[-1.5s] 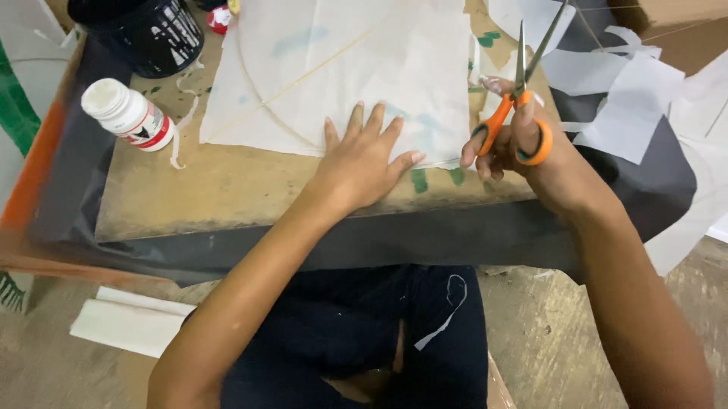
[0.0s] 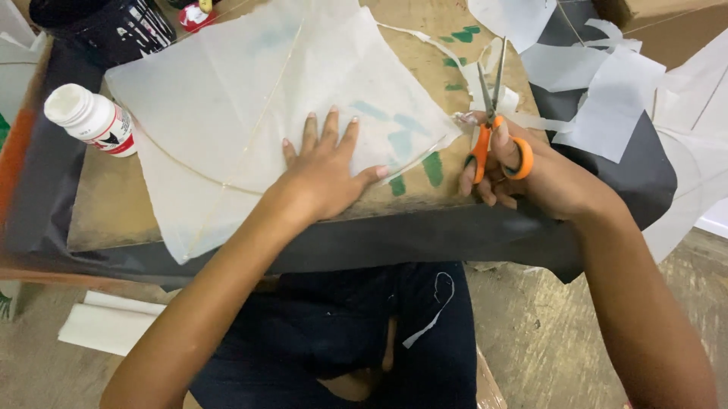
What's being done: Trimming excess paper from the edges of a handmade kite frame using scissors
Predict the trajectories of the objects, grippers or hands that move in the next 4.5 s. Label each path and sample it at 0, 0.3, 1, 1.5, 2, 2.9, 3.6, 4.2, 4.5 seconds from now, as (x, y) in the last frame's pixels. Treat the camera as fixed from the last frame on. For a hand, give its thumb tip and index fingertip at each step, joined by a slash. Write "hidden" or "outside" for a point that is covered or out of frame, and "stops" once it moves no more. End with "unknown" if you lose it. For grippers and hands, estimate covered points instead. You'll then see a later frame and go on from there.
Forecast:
orange-handled scissors: (493, 119) (485, 125) (524, 141) (532, 162) (530, 175) (524, 179) (504, 159) (504, 165) (504, 167)
white paper kite with bamboo frame: (273, 114) (269, 110) (311, 95) (313, 93) (314, 90) (320, 94) (312, 90) (307, 88) (306, 90)
long white paper strip: (432, 43) (432, 43) (432, 43) (432, 43) (432, 43) (432, 43) (432, 43) (465, 57) (460, 58)
left hand: (385, 164)/(354, 119) (398, 141)/(361, 106) (464, 151)/(462, 91) (471, 124)/(465, 107) (479, 127)/(492, 121) (479, 129)/(470, 135) (432, 67)/(433, 40) (427, 63)/(420, 50) (405, 50)/(424, 24)
right hand: (494, 127)/(476, 160) (488, 125)/(483, 179) (542, 152)/(511, 206) (549, 173)/(528, 210) (546, 184)/(505, 208) (522, 182)/(532, 216) (499, 170)/(503, 189) (502, 177)/(508, 192) (503, 184)/(508, 193)

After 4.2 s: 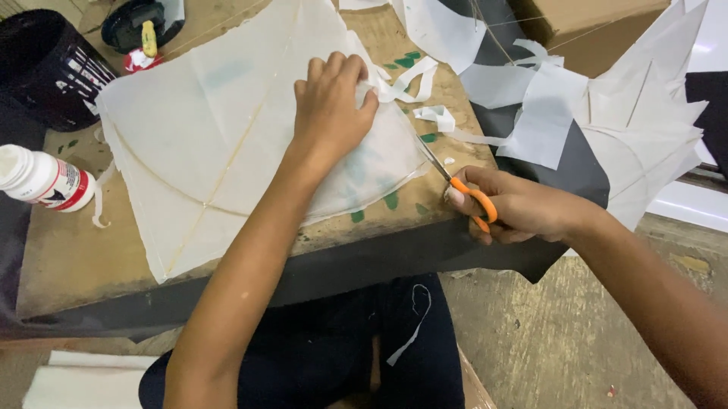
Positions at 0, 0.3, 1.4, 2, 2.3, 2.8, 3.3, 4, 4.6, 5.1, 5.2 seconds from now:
orange-handled scissors: (452, 181) (452, 182) (448, 176) (446, 174) (445, 173) (449, 172) (447, 168) (481, 205) (442, 189) stops
white paper kite with bamboo frame: (250, 127) (252, 128) (250, 127) (257, 133) (254, 132) (291, 131) (282, 143) (260, 142) (272, 145) (275, 153) (272, 155)
long white paper strip: (398, 86) (396, 85) (391, 88) (398, 91) (394, 94) (431, 80) (476, 101) (547, 134) stops
left hand: (370, 90)/(362, 79) (349, 79)/(363, 54) (348, 71)/(360, 59) (388, 60)/(379, 56) (370, 73)/(375, 73) (423, 59)/(427, 73) unknown
right hand: (450, 193)/(459, 205) (452, 199)/(460, 207) (446, 188)/(463, 206) (439, 188)/(468, 198) (439, 189)/(468, 198) (441, 187)/(472, 195) (441, 182)/(472, 196) (483, 225)/(500, 234) (432, 206)/(461, 212) stops

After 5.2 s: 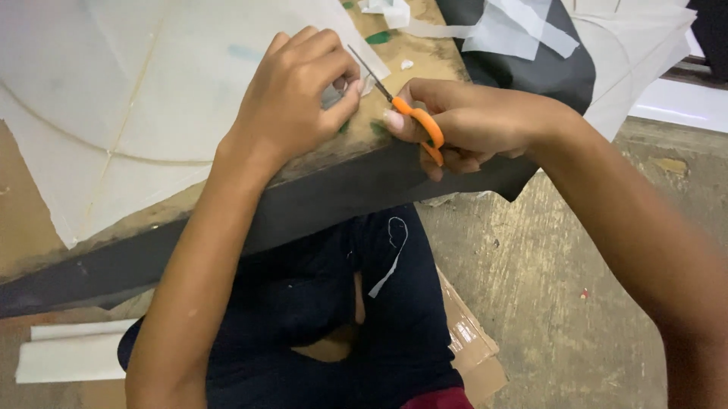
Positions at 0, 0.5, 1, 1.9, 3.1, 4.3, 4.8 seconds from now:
white paper kite with bamboo frame: (154, 70) (140, 74) (120, 79) (113, 68) (108, 65) stops
right hand: (382, 124)/(417, 132) (389, 112)/(412, 126) (398, 113)/(415, 130) (405, 130)/(416, 132) (405, 104)/(409, 130) (396, 131)/(395, 127) (397, 141)/(396, 130)

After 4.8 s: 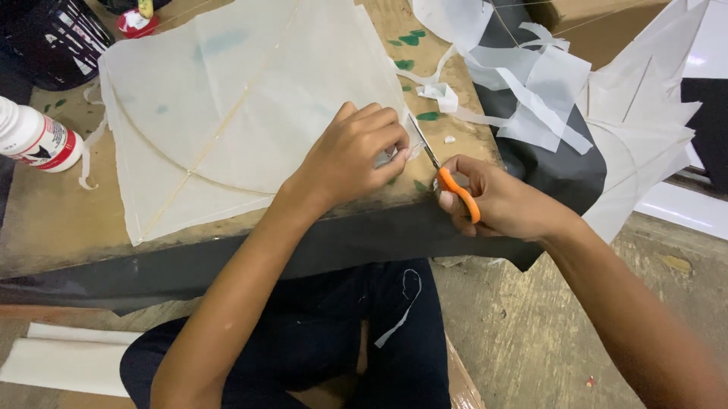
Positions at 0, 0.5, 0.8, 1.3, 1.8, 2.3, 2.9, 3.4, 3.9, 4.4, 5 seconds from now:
orange-handled scissors: (440, 170) (456, 170) (451, 175) (441, 169) (441, 171) (439, 167) (435, 166) (433, 170) (431, 165) (432, 167) (434, 174)
left hand: (411, 147)/(394, 158) (409, 146)/(393, 157) (410, 146)/(392, 158) (410, 147)/(393, 159) (409, 148)/(392, 159) (410, 150)/(392, 161) (408, 153)/(392, 162) (408, 155)/(391, 164) stops
right hand: (435, 200)/(431, 191) (458, 178)/(444, 192) (460, 182)/(434, 199) (441, 179)/(434, 193) (437, 187)/(433, 195) (436, 190)/(431, 192) (429, 189)/(425, 189) (426, 201)/(425, 192) (426, 188)/(424, 186) (427, 190)/(423, 191) (426, 201)/(425, 199)

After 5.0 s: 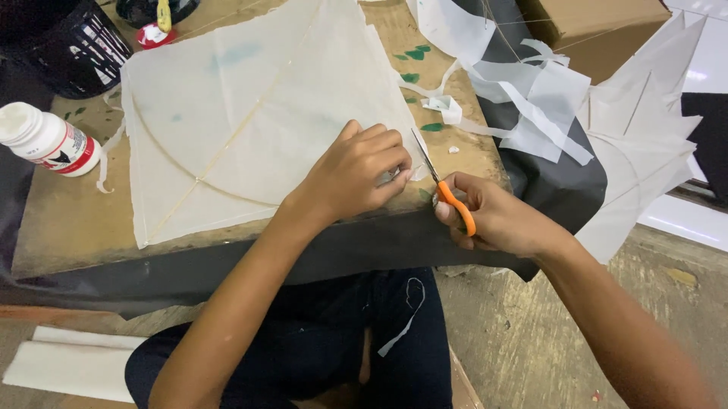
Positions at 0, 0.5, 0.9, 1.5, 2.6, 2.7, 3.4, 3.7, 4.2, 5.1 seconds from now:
orange-handled scissors: (439, 183) (437, 176) (435, 176) (432, 175) (430, 172) (429, 171) (429, 171) (430, 174) stops
left hand: (413, 169)/(397, 175) (414, 171)/(401, 177) (415, 172)/(401, 177) (412, 175)/(400, 179) (410, 180)/(398, 183) (410, 180)/(399, 184) (410, 185)/(399, 188) (409, 176)/(400, 179) (386, 151)/(379, 114) (384, 158)/(379, 119)
right hand: (432, 210)/(430, 208) (430, 199)/(428, 200) (425, 204)/(424, 199) (422, 204)/(423, 198) (420, 195)/(423, 195) (419, 196)/(422, 195) (417, 196)/(420, 194) (414, 203)/(417, 197) (408, 204)/(414, 198) (409, 202)/(419, 193)

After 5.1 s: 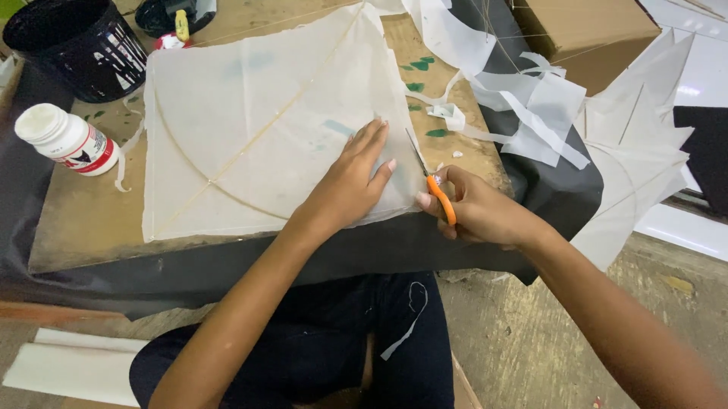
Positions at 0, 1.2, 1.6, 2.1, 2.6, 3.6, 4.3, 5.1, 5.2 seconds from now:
left hand: (391, 161)/(386, 124) (393, 166)/(385, 128) (390, 169)/(385, 132) (392, 170)/(384, 133) (392, 171)/(385, 134) (392, 175)/(386, 140) (392, 181)/(387, 145) (393, 187)/(390, 151) (393, 187)/(390, 151)
right hand: (415, 203)/(424, 195) (413, 198)/(420, 194) (410, 196)/(419, 194) (409, 187)/(419, 191) (408, 188)/(418, 191) (405, 195)/(414, 194) (407, 188)/(416, 191) (414, 180)/(420, 187) (415, 179)/(421, 187)

